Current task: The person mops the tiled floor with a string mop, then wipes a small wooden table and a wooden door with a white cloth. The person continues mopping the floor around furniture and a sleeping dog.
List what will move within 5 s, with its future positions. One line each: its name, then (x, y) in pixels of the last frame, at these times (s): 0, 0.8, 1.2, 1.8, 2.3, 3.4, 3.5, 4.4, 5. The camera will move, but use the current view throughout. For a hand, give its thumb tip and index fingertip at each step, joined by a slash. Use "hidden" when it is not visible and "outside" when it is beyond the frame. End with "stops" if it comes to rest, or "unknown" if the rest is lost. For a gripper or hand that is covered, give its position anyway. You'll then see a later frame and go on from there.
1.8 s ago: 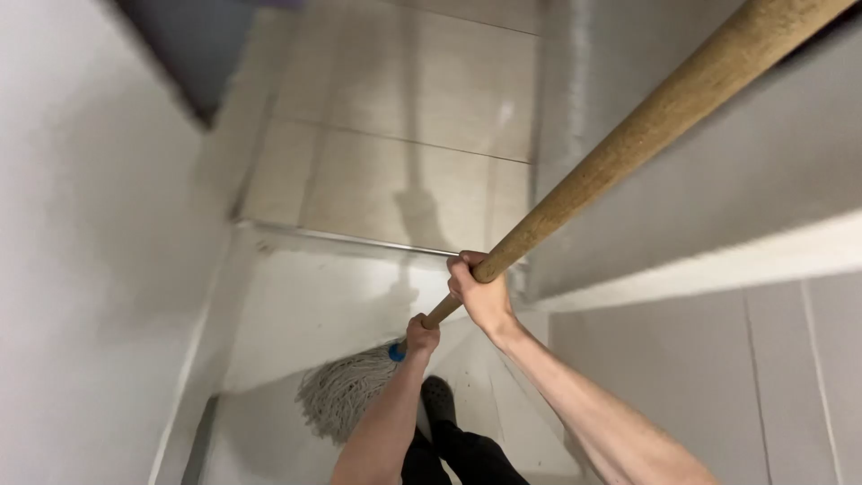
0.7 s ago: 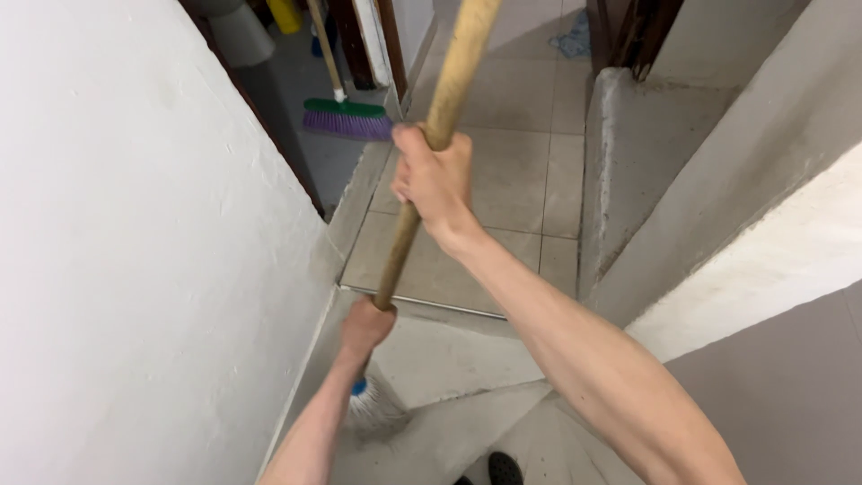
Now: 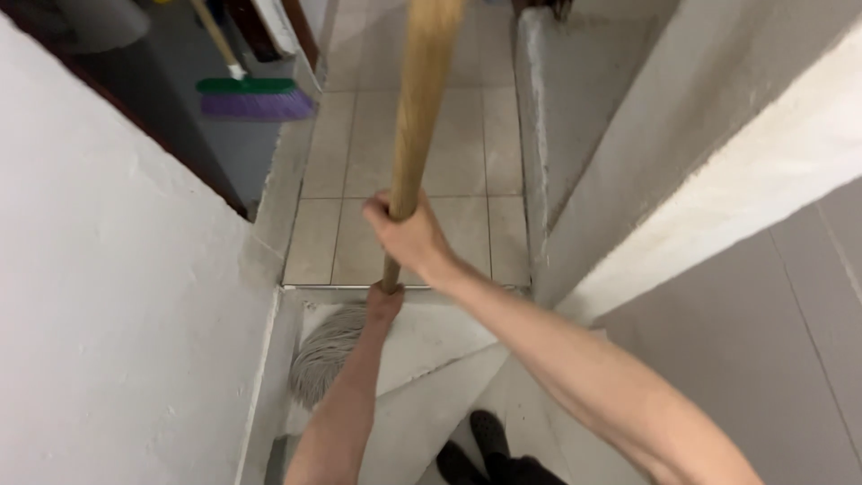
string mop with wooden handle: (392, 271) (496, 269) (397, 274) (297, 305) (217, 246) (279, 104) (278, 105) (285, 23) (321, 2)
left hand: (403, 288)/(399, 288) (506, 290)/(494, 285) (409, 299)/(404, 297) (308, 334)/(311, 334) (270, 295)/(277, 307) (313, 161)/(314, 160) (315, 157)/(313, 157) (331, 118)/(324, 119) (365, 118)/(355, 130)
right hand: (366, 209)/(381, 229) (481, 169)/(493, 199) (363, 192)/(386, 217) (262, 223)/(284, 248) (85, 97)/(108, 131) outside outside outside outside

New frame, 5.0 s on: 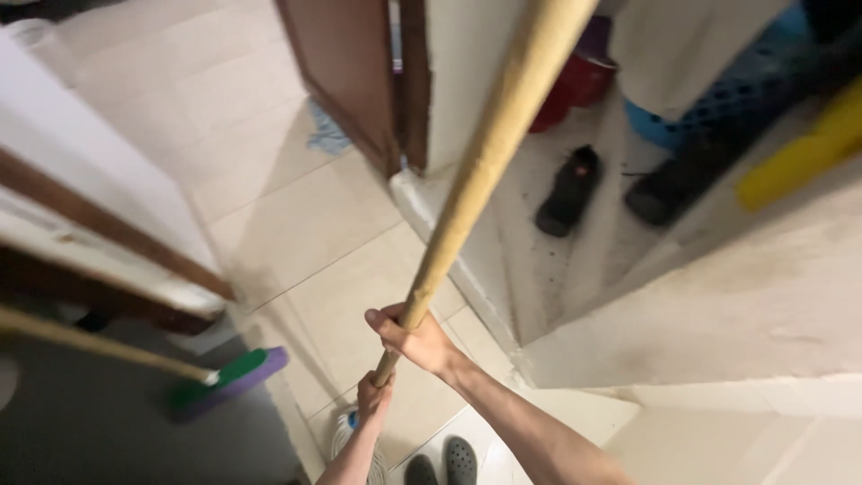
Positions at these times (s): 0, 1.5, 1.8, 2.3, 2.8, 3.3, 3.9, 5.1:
string mop with wooden handle: (387, 366) (379, 355) (395, 332) (522, 277) (454, 285) (376, 297) (435, 238) (467, 207)
left hand: (394, 370)/(389, 381) (378, 366)/(373, 369) (394, 343)/(386, 346) (512, 293)/(508, 293) (445, 308)/(441, 307) (371, 313)/(369, 314) (441, 254)/(437, 258) (442, 244)/(440, 247)
right hand: (367, 314)/(396, 342) (379, 301)/(384, 329) (391, 264)/(403, 298) (544, 210)/(563, 232) (503, 194)/(518, 228) (380, 229)/(403, 255) (437, 180)/(455, 208) (514, 82)/(524, 119)

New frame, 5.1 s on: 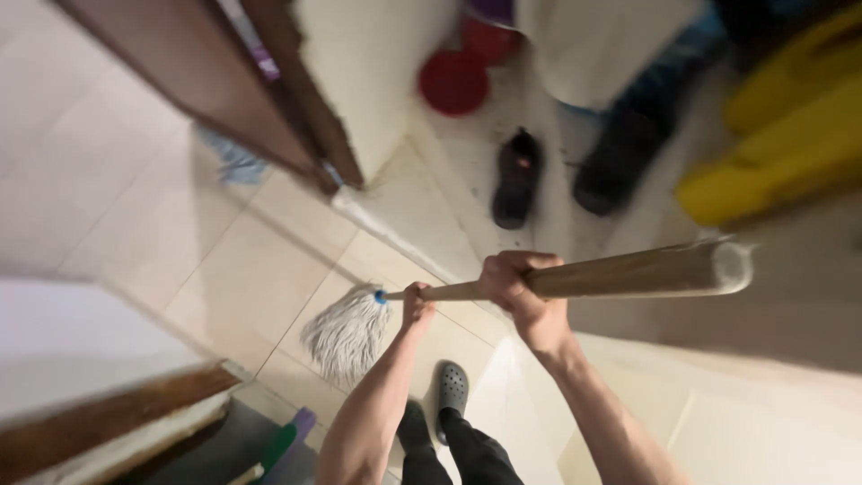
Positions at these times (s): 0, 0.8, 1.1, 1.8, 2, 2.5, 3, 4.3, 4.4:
string mop with wooden handle: (447, 292) (455, 320) (382, 286) (458, 359) (523, 417) (519, 448) (330, 273) outside outside
left hand: (422, 285)/(422, 290) (452, 324)/(452, 329) (388, 280)/(383, 282) (436, 327)/(436, 332) (495, 375)/(494, 380) (491, 422)/(491, 425) (336, 277)/(333, 281) outside outside
right hand: (483, 271)/(504, 307) (503, 305)/(504, 344) (410, 272)/(405, 309) (547, 415)/(551, 473) outside outside (361, 306)/(347, 308) outside outside

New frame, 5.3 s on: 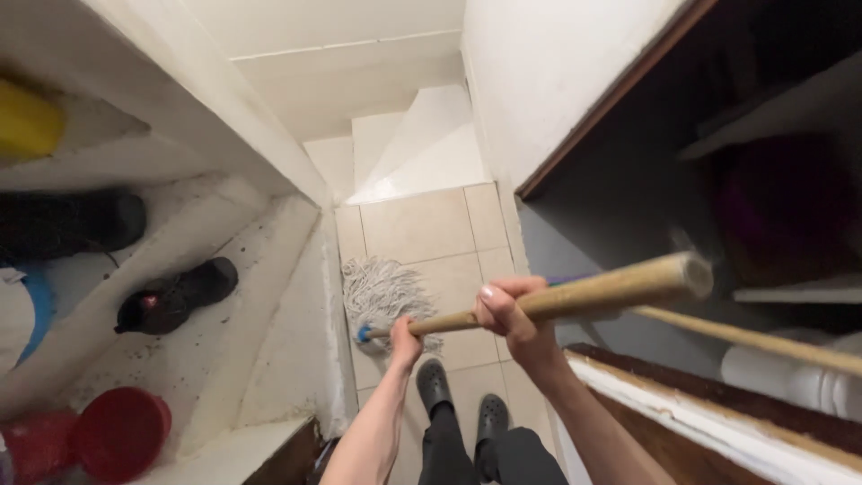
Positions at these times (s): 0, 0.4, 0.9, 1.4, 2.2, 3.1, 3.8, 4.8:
string mop with wooden handle: (438, 323) (555, 362) (602, 446) outside outside outside outside outside
left hand: (417, 329)/(418, 323) (525, 340)/(528, 334) (567, 415)/(571, 404) (444, 472)/(438, 467) outside outside outside outside
right hand: (482, 286)/(510, 326) (655, 392)/(695, 451) outside outside outside outside outside outside

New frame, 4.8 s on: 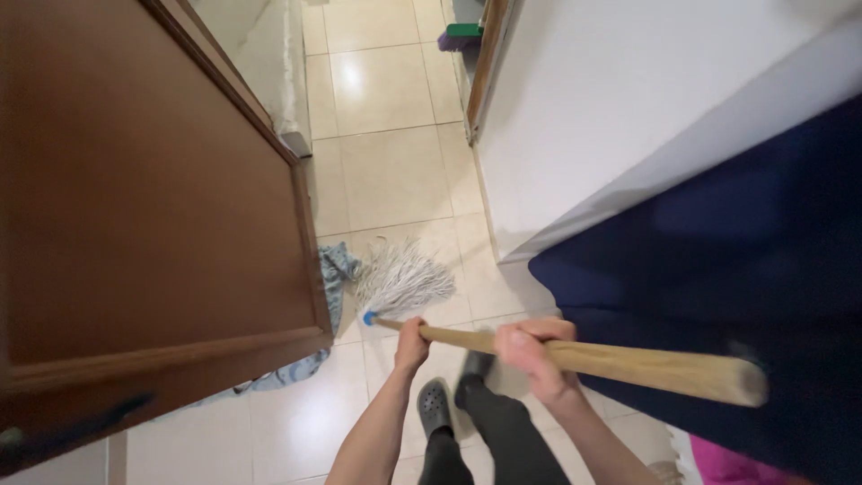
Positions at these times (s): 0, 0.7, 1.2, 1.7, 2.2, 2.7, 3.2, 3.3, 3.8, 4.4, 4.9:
string mop with wooden handle: (447, 335) (557, 377) (683, 441) (515, 442) (424, 483) outside outside outside (627, 402) (591, 292) (568, 309)
left hand: (428, 332)/(429, 326) (527, 354)/(522, 353) (636, 415)/(638, 409) (483, 423)/(487, 414) (396, 462)/(400, 451) outside/(570, 484) outside outside (620, 426)/(608, 416) (605, 332)/(601, 311) (577, 346)/(573, 334)
right hand: (512, 332)/(529, 366) (728, 430)/(754, 479) outside outside outside outside outside outside (731, 421)/(760, 466) (591, 295)/(609, 284) (566, 316)/(584, 303)

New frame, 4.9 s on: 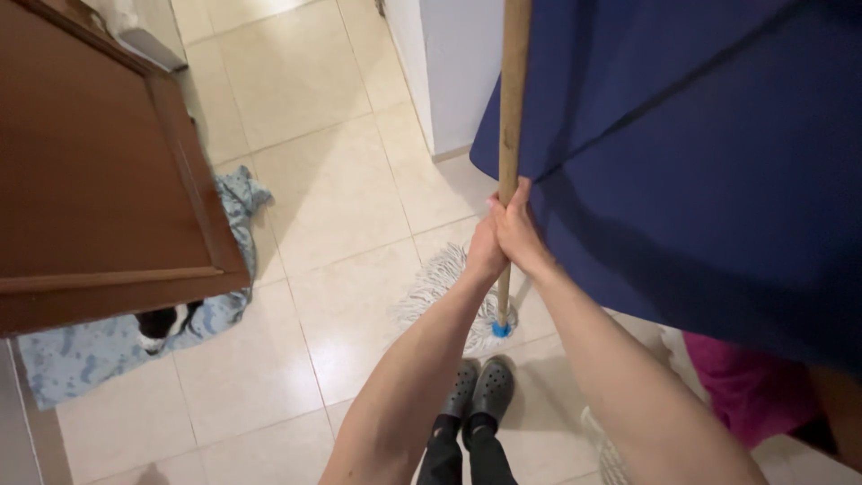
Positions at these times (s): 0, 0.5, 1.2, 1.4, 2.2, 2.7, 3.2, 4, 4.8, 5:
string mop with wooden handle: (508, 195) (563, 324) stops
left hand: (507, 235)/(505, 221) (562, 339)/(554, 340) outside outside outside outside outside outside outside outside
right hand: (489, 197)/(515, 176) (573, 328)/(572, 322) outside outside outside outside outside outside outside outside

